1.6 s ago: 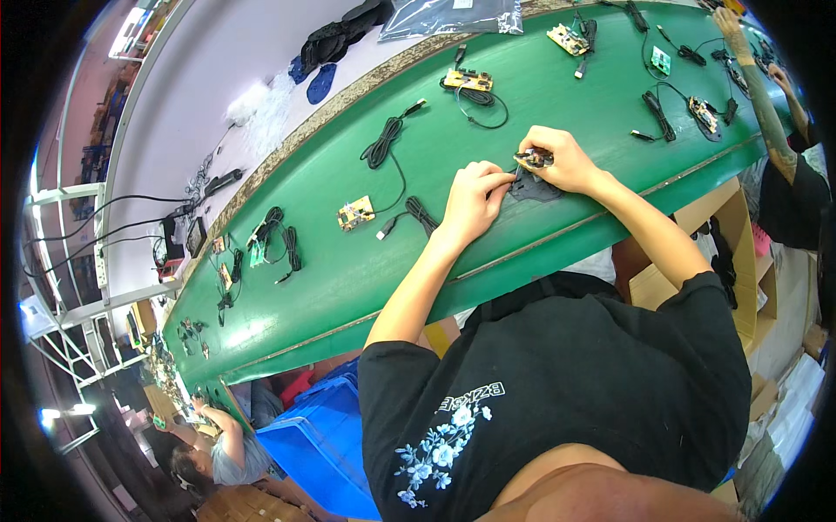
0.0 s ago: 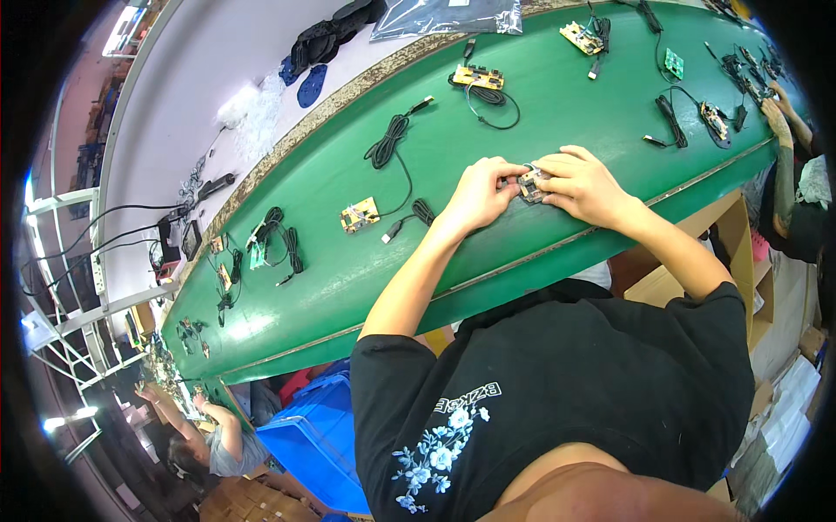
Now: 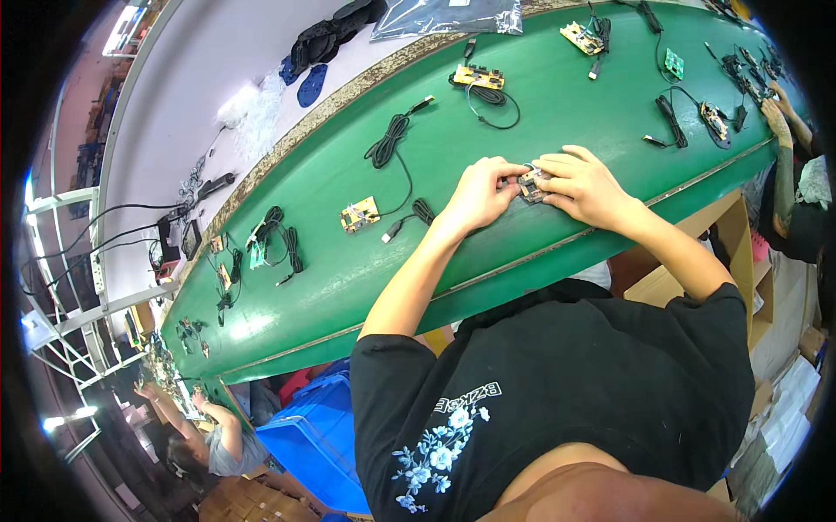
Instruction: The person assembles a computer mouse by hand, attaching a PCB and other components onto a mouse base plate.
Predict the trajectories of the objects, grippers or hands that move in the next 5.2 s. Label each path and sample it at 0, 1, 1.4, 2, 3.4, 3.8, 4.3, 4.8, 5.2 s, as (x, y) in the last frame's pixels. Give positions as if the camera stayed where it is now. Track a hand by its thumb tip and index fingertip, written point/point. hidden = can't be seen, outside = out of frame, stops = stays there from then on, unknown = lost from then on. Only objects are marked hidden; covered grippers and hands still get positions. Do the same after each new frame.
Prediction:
yellow circuit board with USB cable: (533, 185) (535, 180) (501, 202) (506, 193) hidden hidden hidden (673, 144) (673, 144)
black mouse base plate: (541, 191) (547, 194) (512, 213) (517, 208) hidden hidden hidden hidden hidden
yellow circuit board with USB cable: (359, 214) (359, 214) (359, 214) (359, 214) (368, 203) (342, 156) (331, 161) stops
black mouse base plate: hidden hidden hidden hidden hidden hidden hidden (376, 187) (432, 220)
left hand: (519, 190)/(527, 169) (525, 205)/(517, 186) (492, 222)/(484, 198) (492, 218)/(485, 196) (383, 209)/(354, 186) (359, 179)/(330, 161) (366, 177)/(338, 162) (418, 194)/(396, 168) (452, 211)/(443, 181)
right hand: (550, 199)/(541, 181) (558, 189)/(541, 170) (522, 204)/(508, 187) (516, 191)/(515, 179) (578, 96)/(569, 71) (357, 32)/(368, 9) (359, 26)/(375, 4) (340, 138)/(340, 125) (295, 99)/(296, 93)

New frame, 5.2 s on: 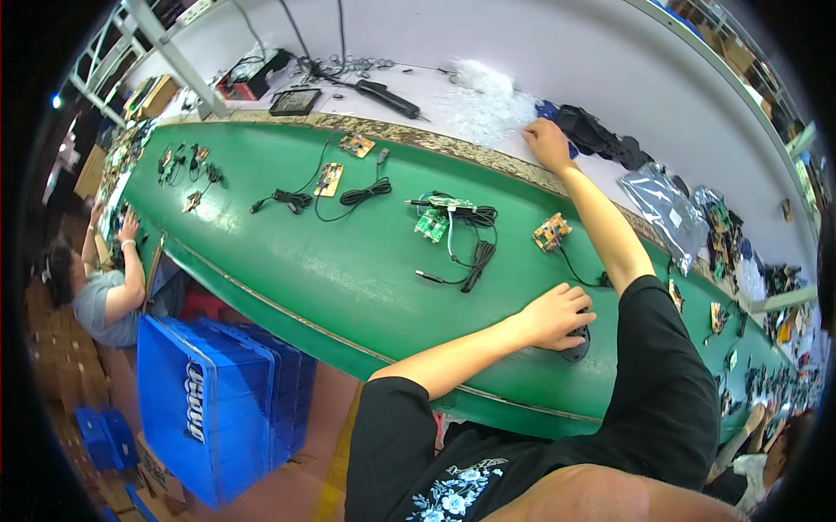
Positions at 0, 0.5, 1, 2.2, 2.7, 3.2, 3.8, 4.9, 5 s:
yellow circuit board with USB cable: (551, 232) (551, 232) (551, 232) (551, 241) (568, 350) (566, 352) (577, 379) (626, 333) (624, 334)
black mouse base plate: (576, 342) (577, 344) (607, 356) (621, 354) (621, 354) (621, 354) (621, 354) (597, 347) (596, 348)
small clear plastic lens: hidden (617, 350) (594, 345) hidden hidden hidden (614, 351) stops
left hand: (578, 343)/(590, 319) (539, 352)/(573, 332) (575, 359)/(597, 327) (542, 261)/(566, 218) (561, 355)/(588, 331) (545, 365)/(559, 323) (549, 373)/(537, 377) (578, 336)/(579, 331) (579, 338)/(580, 333)
right hand: (526, 134)/(529, 130) (619, 348)/(619, 348) (598, 350)/(603, 345) (592, 348)/(613, 324) (561, 372)/(571, 359) (575, 376)/(595, 347) (569, 383)/(579, 336) (611, 325)/(614, 319) (610, 325)/(614, 319)

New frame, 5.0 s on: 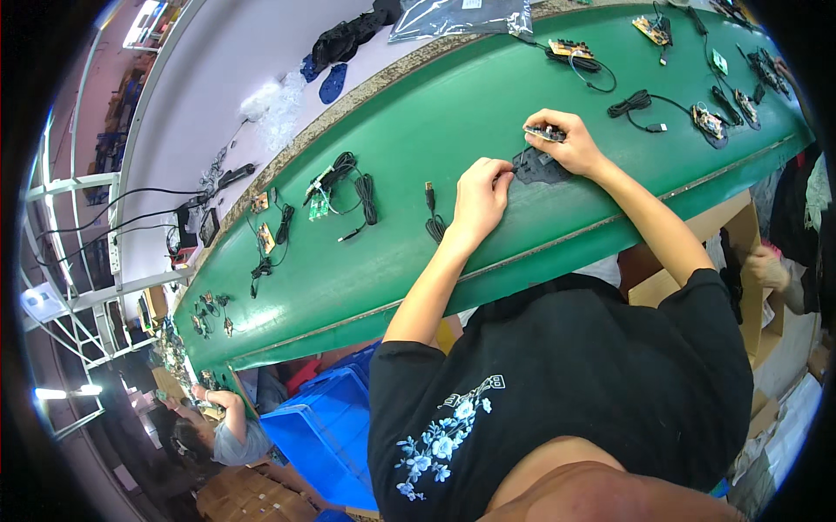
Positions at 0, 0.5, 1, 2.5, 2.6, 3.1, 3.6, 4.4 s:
yellow circuit board with USB cable: (546, 133) (542, 153) (486, 182) (461, 178) (471, 180) (478, 207) (483, 203) (490, 201)
black mouse base plate: (541, 166) (535, 182) (487, 212) (498, 201) (499, 201) (492, 211) (495, 214) (502, 214)
left hand: (510, 173)/(509, 168) (499, 197)/(505, 187) (464, 233)/(463, 219) (470, 211)/(473, 195) (471, 210)/(473, 194) (472, 212)/(475, 190) (486, 219)/(479, 197) (486, 224)/(478, 203)
right hand: (526, 136)/(528, 127) (521, 155)/(524, 147) (469, 187)/(472, 177) (472, 181)/(468, 163) (481, 191)/(465, 164) (501, 217)/(489, 202) (505, 213)/(493, 199) (517, 207)/(503, 190)

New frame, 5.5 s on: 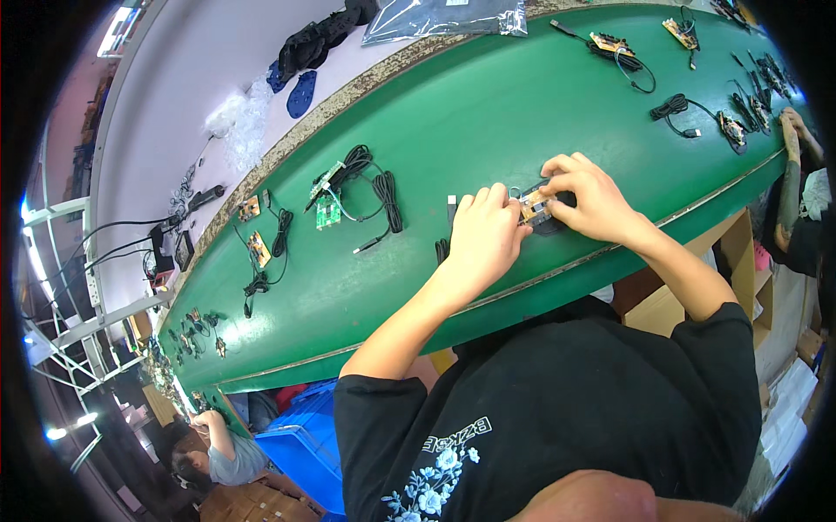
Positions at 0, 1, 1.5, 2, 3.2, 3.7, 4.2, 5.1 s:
yellow circuit board with USB cable: (534, 206) (534, 238) (533, 251) (679, 285) stops
black mouse base plate: (549, 219) (550, 248) (542, 260) (682, 304) stops
black mouse base plate: hidden hidden hidden hidden (463, 195) (462, 185) (463, 183) (439, 191)
green circuit board with USB cable: (328, 213) (328, 213) (328, 213) (319, 165) (322, 184) stops
left hand: (524, 230)/(514, 211) (525, 226)/(515, 203) (512, 223)/(493, 186) (379, 168)/(355, 156) (469, 197)/(456, 169) (468, 187)/(452, 163) (469, 184)/(454, 160) (443, 192)/(431, 164)
right hand: (554, 204)/(550, 193) (549, 200)/(545, 188) (568, 193)/(563, 164) (404, 75)/(397, 62) (286, 113)/(279, 108) (279, 120)/(273, 113) (277, 125)/(280, 113) (323, 314)/(322, 293)

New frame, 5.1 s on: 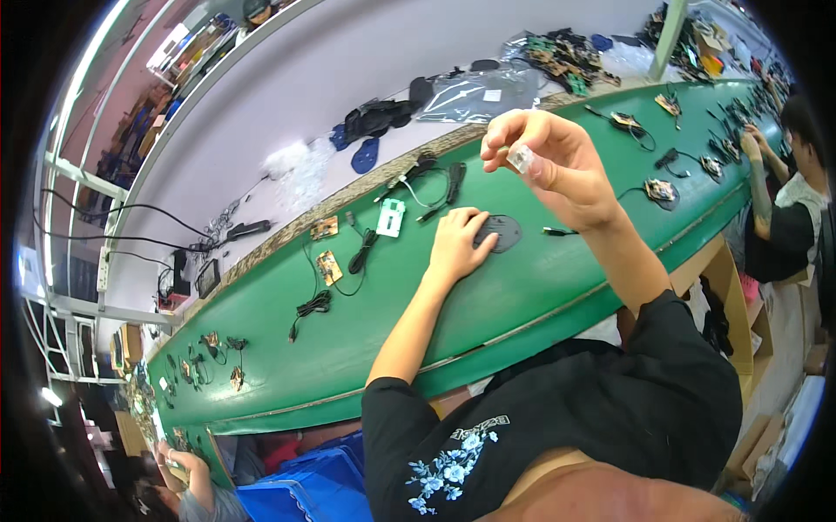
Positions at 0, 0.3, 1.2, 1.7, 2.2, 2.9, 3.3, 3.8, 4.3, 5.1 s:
black mouse base plate: (496, 234) (503, 240) (507, 237) (509, 236) (514, 271) (508, 271) (513, 270) (528, 262) stops
small clear plastic lens: (521, 158) (629, 192) hidden hidden (572, 210) (509, 267) (530, 257) stops
green circuit board with USB cable: (391, 217) (391, 217) (391, 217) (391, 217) (391, 217) (391, 217) (381, 217) (334, 256) (331, 305) (361, 296)
green circuit board with USB cable: (404, 176) (404, 176) (404, 176) (404, 176) (404, 176) (404, 176) (404, 176) (404, 176) (383, 163) (292, 91)
left hand: (497, 238)/(489, 215) (498, 243)/(490, 221) (496, 242)/(489, 219) (500, 240)/(493, 216) (513, 287)/(495, 249) (450, 255)/(427, 232) (391, 223)/(361, 205) (345, 262)/(314, 250) (346, 301)/(315, 297) (368, 218)/(366, 206)
right hand: (524, 164)/(517, 163) (613, 195)/(604, 183) (753, 403)/(780, 375) (784, 387)/(804, 360) (578, 207)/(574, 209) (517, 266)/(518, 260) (530, 262)/(526, 247) (461, 252)/(450, 231) (389, 173)/(374, 140) (290, 97)/(304, 62)

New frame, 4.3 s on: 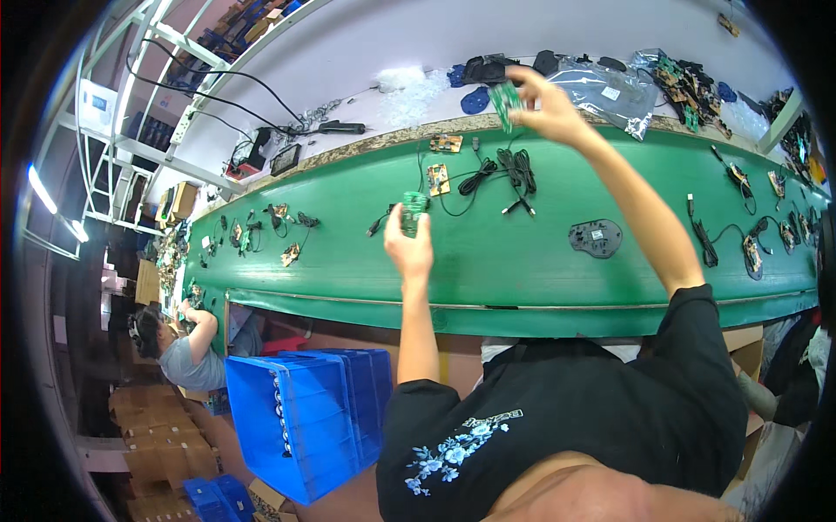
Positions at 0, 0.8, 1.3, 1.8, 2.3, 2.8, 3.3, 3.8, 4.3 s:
black mouse base plate: (596, 238) (596, 238) (596, 238) (596, 238) (596, 238) (596, 238) (596, 238) (596, 238) (613, 237)
green circuit board with USB cable: (413, 211) (445, 214) stops
green circuit board with USB cable: (506, 103) (446, 13) (546, 44) (570, 60) (588, 164) (602, 294) (592, 311) (606, 328) (627, 221)
left hand: (429, 212)/(400, 199) (480, 142)/(481, 133) (439, 127)/(450, 145) (490, 229)/(491, 204) (449, 252)/(451, 235) (575, 287)/(581, 278) (559, 286)/(562, 283) (566, 285)/(569, 278) (583, 237)/(582, 232)
right hand: (511, 112)/(505, 80) (462, 11)/outside (550, 51)/(551, 54) (577, 65)/(578, 73) (596, 171)/(593, 171) (618, 295)/(615, 281) (604, 324)/(592, 281) (624, 322)/(582, 315) (610, 222)/(615, 221)

